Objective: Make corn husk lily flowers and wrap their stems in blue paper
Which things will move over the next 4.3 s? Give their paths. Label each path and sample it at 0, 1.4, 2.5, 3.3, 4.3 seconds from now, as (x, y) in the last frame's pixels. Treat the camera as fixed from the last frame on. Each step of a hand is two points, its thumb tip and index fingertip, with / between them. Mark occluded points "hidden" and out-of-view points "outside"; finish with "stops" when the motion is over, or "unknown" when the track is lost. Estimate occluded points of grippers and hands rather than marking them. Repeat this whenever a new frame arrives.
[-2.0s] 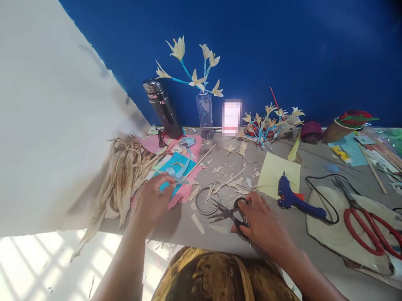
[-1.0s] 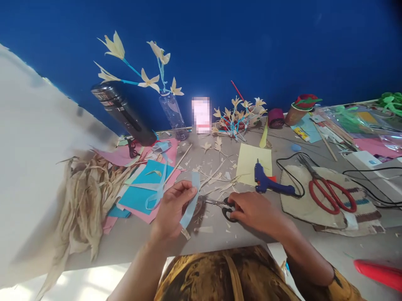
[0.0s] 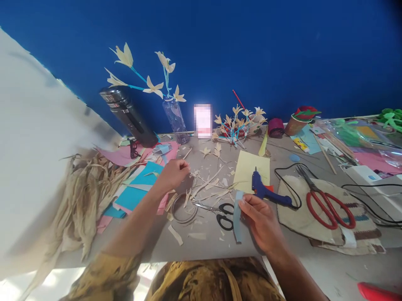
light blue paper strip: (238, 216) (216, 201) (214, 216) (231, 212) (230, 199)
corn husk lily on a thin stem: (205, 152) (203, 167) (193, 176) (193, 169) (191, 170)
left hand: (190, 169)/(188, 173) (210, 185)/(207, 185) (203, 194)/(199, 198) (206, 182)/(206, 182) (232, 205)/(230, 208)
right hand: (239, 200)/(241, 206) (210, 184)/(211, 190) (208, 196)/(210, 202) (233, 196)/(235, 202) (253, 201)/(251, 201)

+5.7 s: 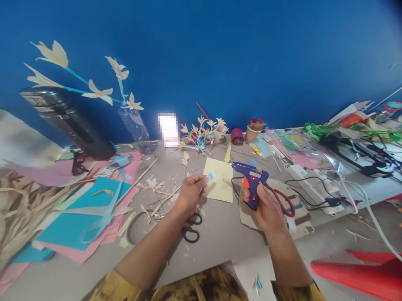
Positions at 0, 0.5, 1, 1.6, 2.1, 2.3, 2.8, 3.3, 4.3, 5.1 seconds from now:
light blue paper strip: (208, 180) (208, 189) (209, 187) (207, 191) (208, 189) (208, 188) (211, 189) (209, 187) (190, 200) (189, 198)
blue hot glue gun: (252, 176) (232, 191) (238, 189) (231, 196) (235, 201) (243, 188) (239, 189) (242, 187) (229, 200) (229, 200)
left hand: (210, 180)/(209, 183) (214, 190)/(217, 184) (214, 189)/(218, 182) (216, 189)/(220, 185) (215, 190)/(216, 185) (213, 190)/(219, 184) (217, 191)/(221, 186) (215, 188)/(216, 184) (193, 209)/(189, 212) (155, 194)/(155, 199)
right hand: (260, 185)/(250, 193) (238, 202)/(233, 190) (248, 197)/(242, 187) (242, 203)/(234, 191) (248, 206)/(239, 193) (252, 199)/(246, 187) (248, 198)/(241, 186) (249, 196)/(243, 184) (192, 209)/(192, 209) (191, 195)/(193, 201)

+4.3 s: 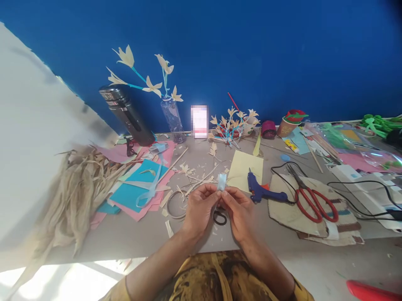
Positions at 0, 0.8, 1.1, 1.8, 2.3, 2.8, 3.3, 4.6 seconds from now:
light blue paper strip: (221, 184) (220, 183) (215, 176) (212, 186) (209, 185) (209, 186) (210, 183) (217, 185)
corn husk lily on a thin stem: (185, 170) (188, 162) (199, 157) (210, 164) (208, 166) (211, 170) (214, 168) (221, 171)
left hand: (225, 192)/(221, 195) (188, 176)/(188, 180) (203, 174)/(199, 177) (208, 182)/(206, 175) (208, 185)/(204, 180) (209, 189)/(206, 184) (204, 185)/(209, 181) (216, 185)/(212, 190)
right hand: (223, 192)/(222, 193) (222, 181)/(223, 186) (218, 176)/(217, 178) (215, 185)/(212, 183) (214, 188)/(210, 187) (214, 183)/(211, 183) (215, 182)/(211, 183) (223, 181)/(221, 187)

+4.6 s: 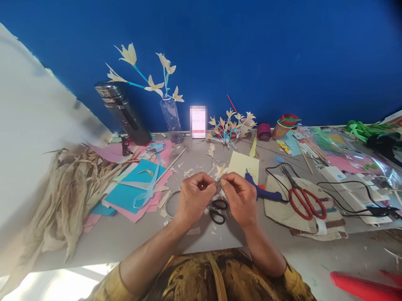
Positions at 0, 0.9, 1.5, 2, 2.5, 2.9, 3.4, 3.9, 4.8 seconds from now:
light blue paper strip: (217, 186) (215, 181) (218, 185) (212, 184) (209, 194) (211, 193) (205, 188) (210, 184) (217, 189)
corn husk lily on a thin stem: (221, 171) (227, 173) (225, 174) (211, 161) (199, 160) (200, 158) (200, 160) (211, 169) (222, 176)
left hand: (217, 185)/(213, 190) (210, 180)/(215, 181) (222, 186)/(218, 193) (213, 177)/(210, 180) (202, 168)/(206, 170) (204, 172)/(202, 178) (208, 173)/(204, 177) (211, 181)/(208, 186) (219, 187)/(215, 193)
right hand: (223, 181)/(222, 188) (223, 179)/(224, 186) (221, 181)/(224, 193) (219, 190)/(219, 189) (209, 196)/(212, 199) (210, 194)/(214, 197) (212, 194)/(212, 199) (215, 185)/(215, 187) (221, 186)/(220, 187)

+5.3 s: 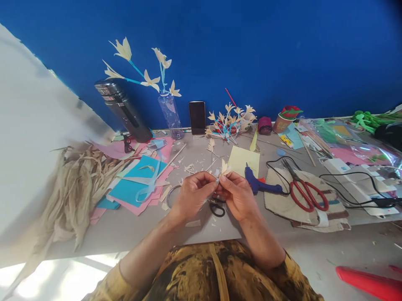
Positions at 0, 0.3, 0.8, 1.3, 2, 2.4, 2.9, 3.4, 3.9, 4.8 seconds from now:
light blue paper strip: (217, 176) (218, 177) (219, 176) (212, 199) (216, 189) (220, 182) stops
left hand: (220, 184)/(216, 187) (215, 183)/(214, 187) (222, 182)/(218, 188) (224, 187)/(220, 193) (220, 187)/(214, 192) (222, 186)/(216, 193) (222, 187)/(213, 196) (223, 188)/(215, 196) (223, 189)/(215, 196) (222, 196)/(213, 201)
right hand: (221, 178)/(224, 184) (221, 180)/(222, 182) (221, 178)/(224, 184) (224, 182)/(222, 185) (223, 182)/(223, 185) (224, 181)/(221, 182) (222, 183)/(224, 185) (222, 185)/(224, 188) (221, 187)/(221, 188) (222, 187)/(219, 191)

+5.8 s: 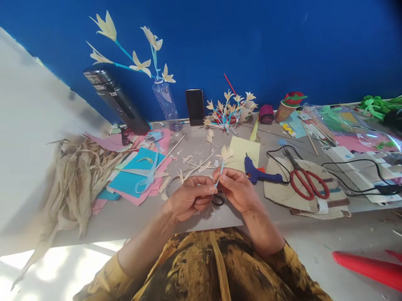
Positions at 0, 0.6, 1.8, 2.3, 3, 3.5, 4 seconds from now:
light blue paper strip: (220, 174) (220, 171) (220, 172) (219, 169) (216, 179) (215, 182) (214, 184)
corn husk lily on a thin stem: (226, 155) (227, 151) (226, 153) (227, 152) (236, 160) (234, 162) (226, 166)
left hand: (218, 189)/(212, 193) (219, 186)/(212, 192) (216, 187)/(210, 195) (215, 182)/(209, 191) (209, 189)/(207, 197) (209, 191)/(205, 199) (208, 194)/(204, 201)
right hand: (220, 177)/(216, 182) (218, 180)/(214, 183) (212, 184)/(217, 190) (211, 181)/(216, 185) (209, 185)/(213, 190) (210, 189)/(213, 191) (211, 191)/(210, 192)

